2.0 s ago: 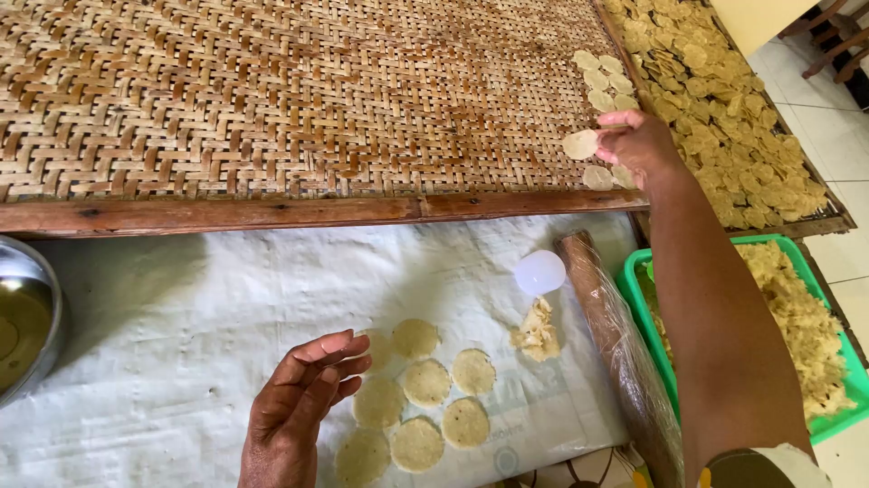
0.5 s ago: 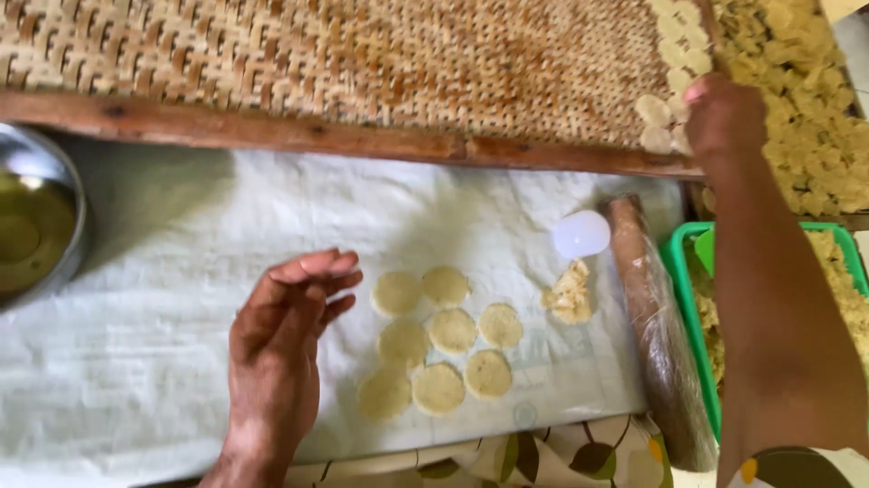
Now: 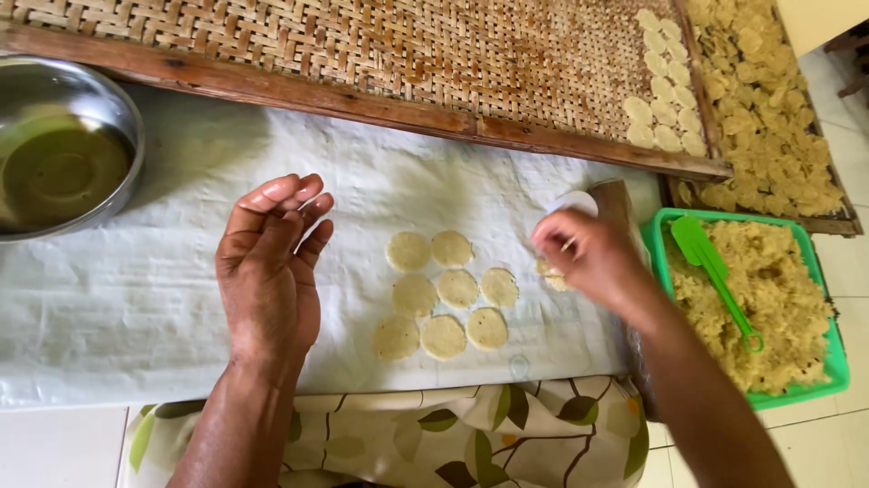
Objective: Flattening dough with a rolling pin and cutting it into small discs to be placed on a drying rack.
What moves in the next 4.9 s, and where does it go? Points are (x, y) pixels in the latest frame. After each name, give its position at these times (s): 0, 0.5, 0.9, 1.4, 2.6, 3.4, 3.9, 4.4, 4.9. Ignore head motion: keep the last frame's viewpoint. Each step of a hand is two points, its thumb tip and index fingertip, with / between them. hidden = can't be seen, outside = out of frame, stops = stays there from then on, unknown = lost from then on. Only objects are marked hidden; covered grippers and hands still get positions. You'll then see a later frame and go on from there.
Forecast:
small flat dough disc: (498, 286) (498, 290) (495, 288) (495, 281) (471, 292) (511, 266) (610, 73) (635, 94) (638, 94)
left hand: (291, 212)/(286, 188) (292, 217)/(290, 191) (294, 218)/(298, 192) (301, 218)/(305, 194) (403, 258)/(450, 239) (429, 267)/(457, 255) (365, 260)/(400, 253) (352, 279)/(383, 280) (362, 282)/(387, 278)
right hand: (538, 245)/(538, 239) (482, 307)/(492, 296) (500, 294)/(494, 279) (492, 293)/(494, 271) (508, 295)/(493, 268) (535, 263)/(524, 240) (637, 68)/(635, 50) (658, 91)/(656, 78) (662, 90)/(654, 79)

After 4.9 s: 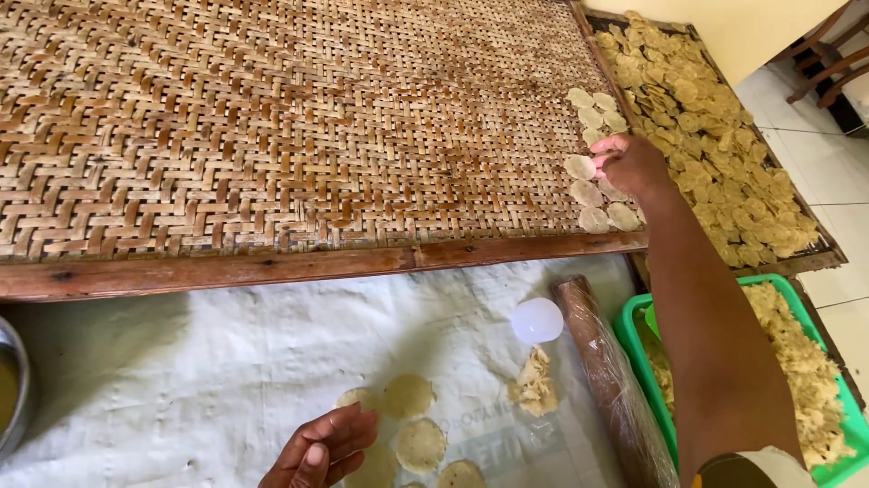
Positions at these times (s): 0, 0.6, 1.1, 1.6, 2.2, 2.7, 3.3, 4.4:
small flat dough disc: (462, 476) (462, 476) (462, 476) (462, 476) (462, 476) outside outside outside
left hand: (313, 438)/(347, 414) (326, 445)/(352, 414) (341, 452)/(351, 419) (315, 460)/(332, 420) (179, 486)/(166, 447) outside/(164, 455) outside/(193, 448) outside/(400, 444)
right hand: (601, 161)/(592, 151) (603, 162)/(601, 148) (606, 166)/(594, 151) (620, 168)/(605, 152) outside/(472, 487) outside outside/(468, 487) outside/(460, 463)

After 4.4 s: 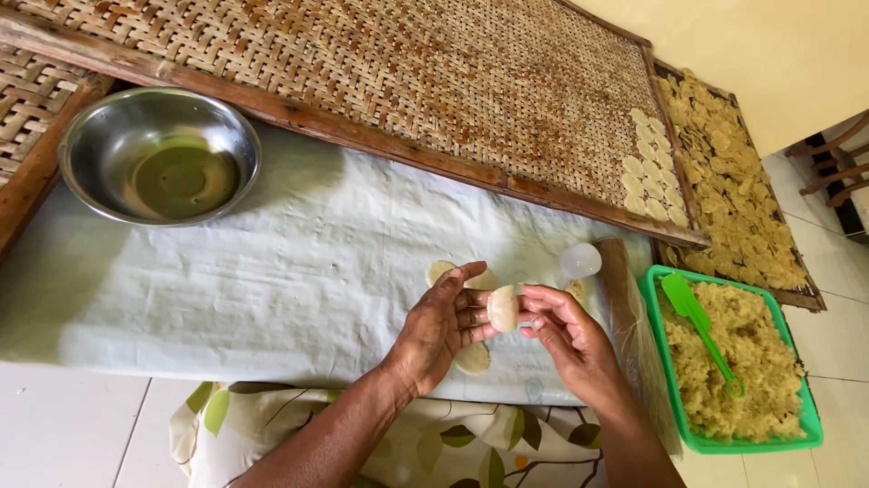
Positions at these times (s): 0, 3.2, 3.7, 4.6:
small flat dough disc: (502, 308) (619, 151) stops
small flat dough disc: (478, 313) (478, 313) (478, 313) (461, 325)
left hand: (454, 272)/(486, 270) (348, 333)/(367, 335) (360, 253)/(364, 232) (358, 248)/(368, 228)
right hand: (533, 321)/(524, 291) (668, 152)/(659, 141) (546, 256)/(544, 243) (461, 342)/(463, 322)

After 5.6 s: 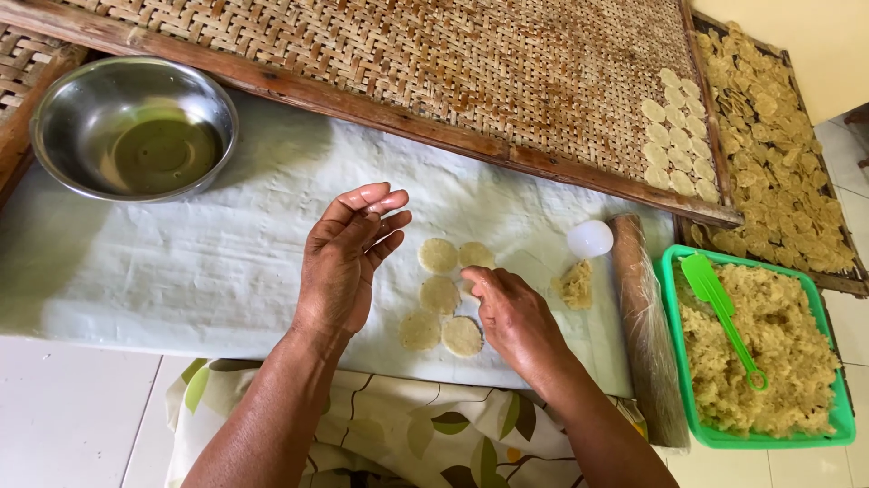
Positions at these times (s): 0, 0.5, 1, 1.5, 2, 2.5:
left hand: (370, 214)/(383, 192) (373, 215)/(385, 193) (409, 235)/(422, 216) (427, 248)/(454, 241) (426, 243)/(465, 239) (445, 257)/(480, 261)
right hand: (485, 300)/(469, 271) (479, 297)/(471, 264) (502, 286)/(493, 255) (513, 291)/(506, 252) (515, 285)/(508, 254) (506, 285)/(500, 260)

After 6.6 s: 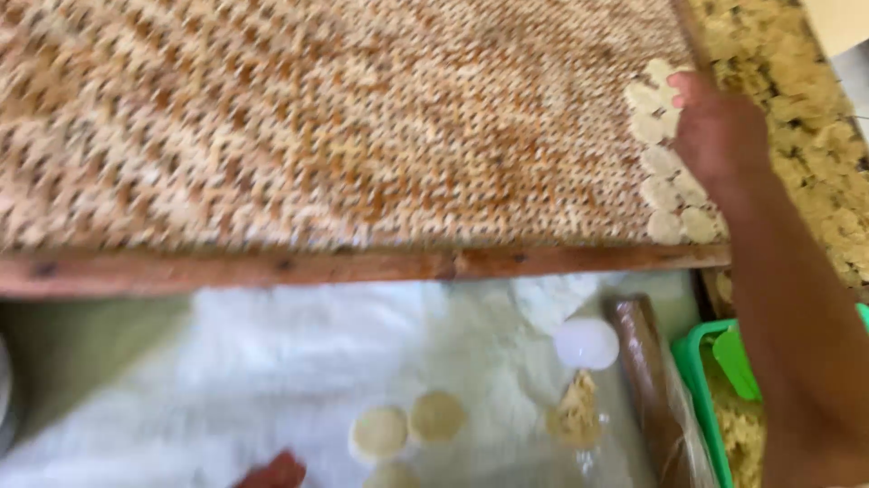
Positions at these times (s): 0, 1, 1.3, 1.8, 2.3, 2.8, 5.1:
small flat dough disc: (437, 416) (430, 362) (429, 363) (428, 358) (462, 367) (407, 422) (634, 78)
right hand: (688, 107)/(675, 89) (394, 441)/(397, 427) (415, 417)/(397, 402) (413, 417)/(399, 387) (465, 423)/(456, 382) outside/(431, 443) (665, 76)/(663, 59)

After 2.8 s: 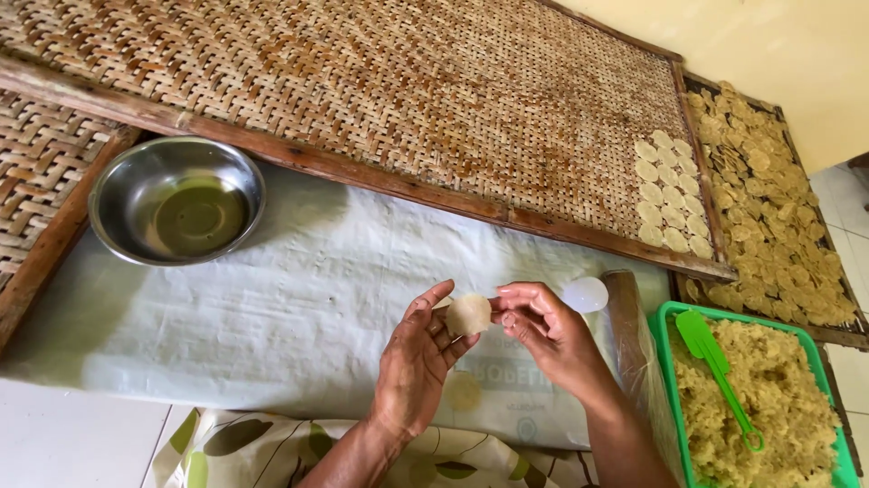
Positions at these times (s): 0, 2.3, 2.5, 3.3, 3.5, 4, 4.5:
small flat dough disc: (468, 314) (650, 130) (650, 130) (640, 127) stops
right hand: (508, 316)/(499, 293) (672, 128)/(672, 117) (670, 126)/(669, 118) (636, 150)/(651, 153) (585, 228)/(584, 225) (478, 373)/(480, 364) (436, 414)/(444, 395)

